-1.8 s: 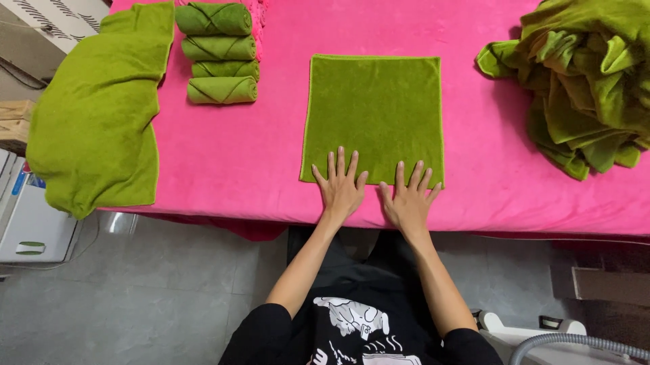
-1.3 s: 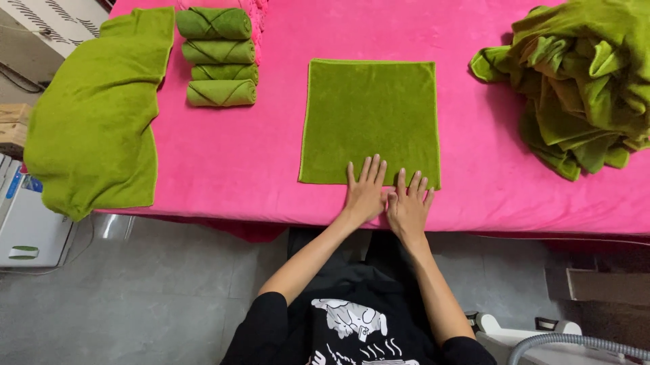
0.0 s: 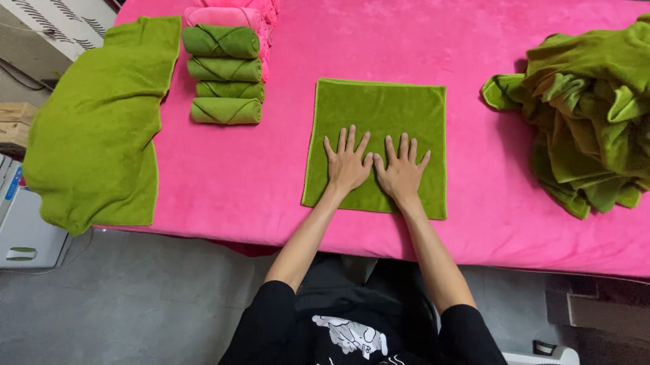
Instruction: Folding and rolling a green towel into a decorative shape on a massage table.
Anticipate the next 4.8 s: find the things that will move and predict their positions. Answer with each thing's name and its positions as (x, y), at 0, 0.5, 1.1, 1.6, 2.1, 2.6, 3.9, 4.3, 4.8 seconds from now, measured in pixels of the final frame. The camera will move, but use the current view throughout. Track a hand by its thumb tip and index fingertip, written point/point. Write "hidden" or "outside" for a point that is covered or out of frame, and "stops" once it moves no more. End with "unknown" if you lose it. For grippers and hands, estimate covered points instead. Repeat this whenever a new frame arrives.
left hand: (371, 155)/(369, 134) (371, 172)/(368, 149) (366, 190)/(366, 166) (374, 204)/(368, 175) (377, 211)/(371, 182) (382, 215)/(374, 182) (372, 130)/(369, 107) (369, 122)/(366, 101) (366, 109)/(356, 91)
right hand: (375, 155)/(388, 138) (375, 174)/(391, 155) (368, 203)/(382, 174) (368, 215)/(381, 182) (368, 220)/(381, 185) (406, 202)/(401, 188) (376, 121)/(386, 103) (375, 120)/(384, 102) (393, 106)/(408, 93)

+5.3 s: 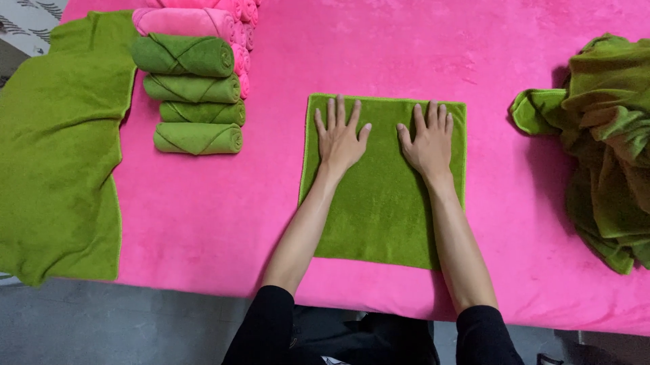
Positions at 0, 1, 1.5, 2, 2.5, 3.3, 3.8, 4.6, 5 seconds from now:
left hand: (370, 124)/(360, 103) (339, 108)/(327, 90) (336, 99)/(325, 86) (330, 96)/(326, 92) (336, 89)/(335, 88) (347, 98)/(346, 99) (348, 100)/(345, 100) (354, 106)/(353, 106) (359, 114)/(360, 113)
right hand: (399, 124)/(416, 105) (355, 106)/(370, 86) (369, 80)/(379, 65) (370, 114)/(375, 95) (344, 134)/(338, 138) (308, 175)/(299, 181) (333, 151)/(325, 159) (375, 124)/(367, 131) (390, 118)/(381, 121)

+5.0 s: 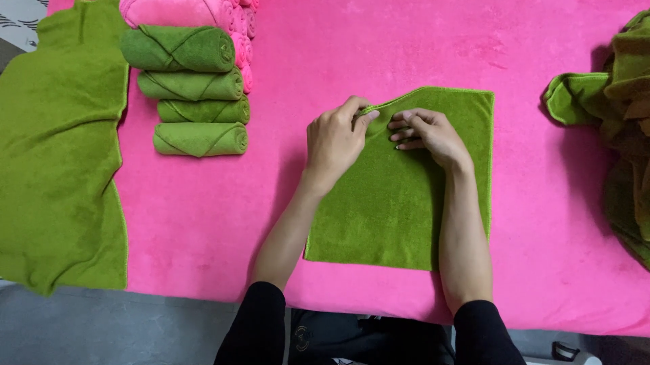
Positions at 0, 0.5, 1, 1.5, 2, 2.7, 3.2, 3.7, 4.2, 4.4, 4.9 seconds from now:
green square towel: (403, 180) (404, 182) (404, 182) (398, 180) (394, 180) (396, 178) (396, 179) (395, 187) (391, 188) stops
left hand: (369, 114)/(370, 113) (375, 121)/(379, 118) (392, 149)/(401, 145) (402, 179)/(408, 178) (405, 186)/(405, 189) (416, 188)/(413, 189) (413, 192)/(412, 193) (354, 214)/(353, 210) (356, 199)/(349, 190) (374, 181)/(364, 180) (351, 203)/(339, 187)
right hand: (404, 114)/(393, 117) (423, 102)/(412, 101) (439, 91)/(435, 84) (439, 87)/(436, 80) (435, 86)/(432, 79) (435, 84)/(432, 78) (436, 84)/(433, 79) (355, 134)/(365, 112) (388, 129)/(386, 108) (399, 123)/(392, 102) (345, 142)/(366, 112)

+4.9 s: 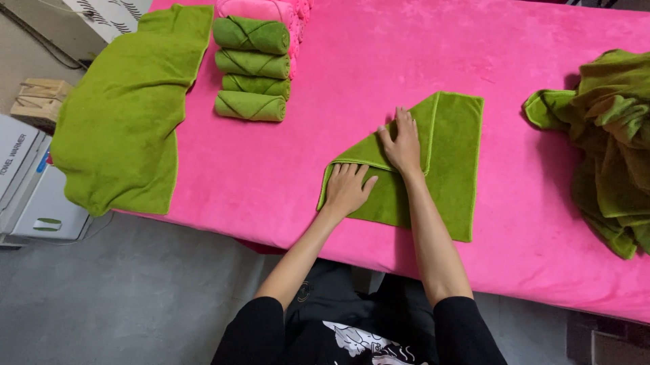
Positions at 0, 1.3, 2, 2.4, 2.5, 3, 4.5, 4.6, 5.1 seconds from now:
left hand: (376, 178)/(367, 167) (406, 146)/(398, 123) (418, 145)/(410, 120) (361, 158)/(352, 141) (350, 159)/(346, 145) (340, 156)/(339, 154) (337, 156)/(334, 153) stops
right hand: (378, 127)/(397, 107) (426, 105)/(434, 96) (428, 99)/(434, 92) (426, 102)/(434, 92) (426, 102)/(435, 92) (428, 102)/(437, 93) (360, 136)/(358, 122) (372, 128)/(371, 114) (419, 91)/(429, 78)

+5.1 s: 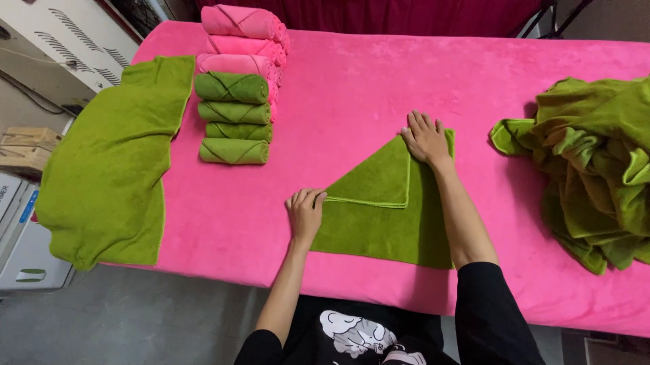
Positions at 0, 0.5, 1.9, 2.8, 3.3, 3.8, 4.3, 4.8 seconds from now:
green square towel: (389, 203) (392, 203) (392, 203) (405, 202) (405, 203) (401, 203) (392, 198) (383, 193)
left hand: (326, 193)/(323, 192) (337, 185)/(330, 176) (417, 253)/(415, 235) (452, 239)/(456, 222) (466, 178)/(465, 156) (426, 214)/(426, 193) (390, 243)/(404, 222) (359, 264)/(373, 231)
right hand: (400, 127)/(409, 113) (400, 127)/(409, 113) (464, 169)/(470, 159) (488, 261)/(458, 229) (458, 241)/(456, 228) (466, 238)/(477, 220) (445, 214)/(459, 198) (428, 180)/(448, 171)

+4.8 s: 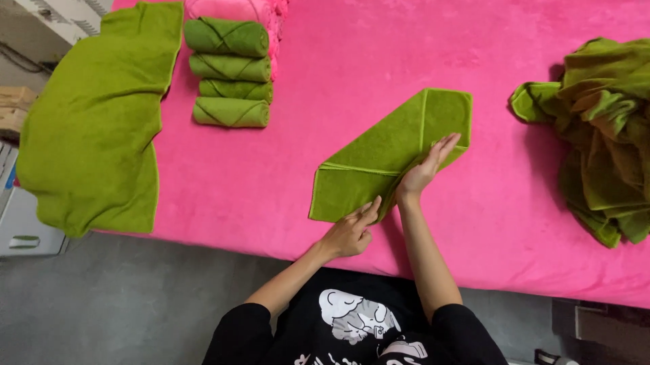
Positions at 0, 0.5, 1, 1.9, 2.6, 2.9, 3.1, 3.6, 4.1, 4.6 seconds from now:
left hand: (365, 231)/(381, 198) (362, 225)/(365, 198) (367, 214)/(371, 206) (376, 131)/(374, 120) (373, 128)/(371, 121) (373, 128)/(371, 122) (373, 129)/(371, 123) (373, 127)/(371, 122) (376, 153)/(381, 148) (398, 224)/(394, 195)
right hand: (442, 144)/(463, 135) (412, 128)/(435, 120) (413, 128)/(427, 118) (472, 124)/(470, 109) (411, 144)/(421, 126) (392, 160)/(404, 136) (388, 166)/(401, 137) (416, 143)/(432, 127) (381, 175)/(388, 148) (385, 169)/(389, 148)

